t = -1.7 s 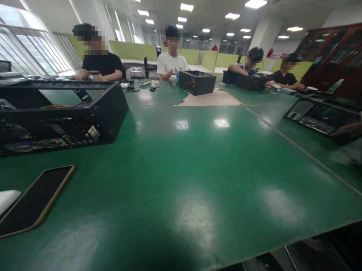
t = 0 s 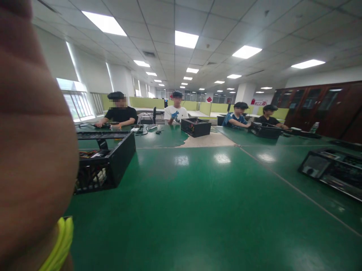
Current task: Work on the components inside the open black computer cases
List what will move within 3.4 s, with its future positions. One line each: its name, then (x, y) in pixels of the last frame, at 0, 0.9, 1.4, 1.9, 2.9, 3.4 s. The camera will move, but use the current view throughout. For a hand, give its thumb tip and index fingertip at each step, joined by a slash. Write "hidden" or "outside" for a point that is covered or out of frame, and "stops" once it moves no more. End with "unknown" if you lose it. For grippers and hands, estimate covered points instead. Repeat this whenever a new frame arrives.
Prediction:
open black computer case: (334, 173) (334, 173) (334, 173) (334, 173) (235, 159) (236, 160)

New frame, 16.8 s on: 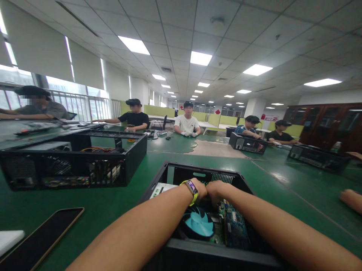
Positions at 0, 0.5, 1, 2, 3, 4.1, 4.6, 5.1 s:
open black computer case with teal fan: (204, 218) (203, 218) (203, 220) (203, 220) (203, 219) (192, 226) (210, 188) (217, 174)

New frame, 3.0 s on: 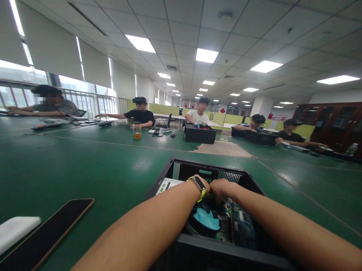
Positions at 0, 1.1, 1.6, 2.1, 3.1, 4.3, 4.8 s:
open black computer case with teal fan: (209, 216) (205, 218) (218, 188) (225, 173) (203, 131) stops
open black computer case with mesh vents: hidden hidden hidden hidden outside outside (285, 180)
right hand: (221, 210)/(214, 197) (236, 258)/(227, 218) unknown

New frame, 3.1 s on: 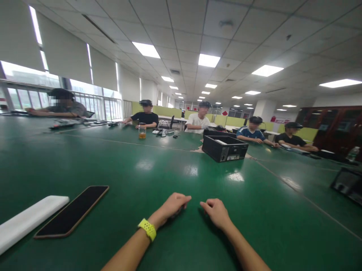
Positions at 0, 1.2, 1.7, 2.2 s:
open black computer case with mesh vents: (348, 186) (348, 186) (272, 173) (263, 171)
left hand: (193, 200)/(185, 209) (192, 206)/(185, 214) (191, 208)/(185, 215) unknown
right hand: (201, 203)/(206, 214) (208, 203)/(207, 205) (249, 165)/(255, 164) (241, 160)/(247, 165)

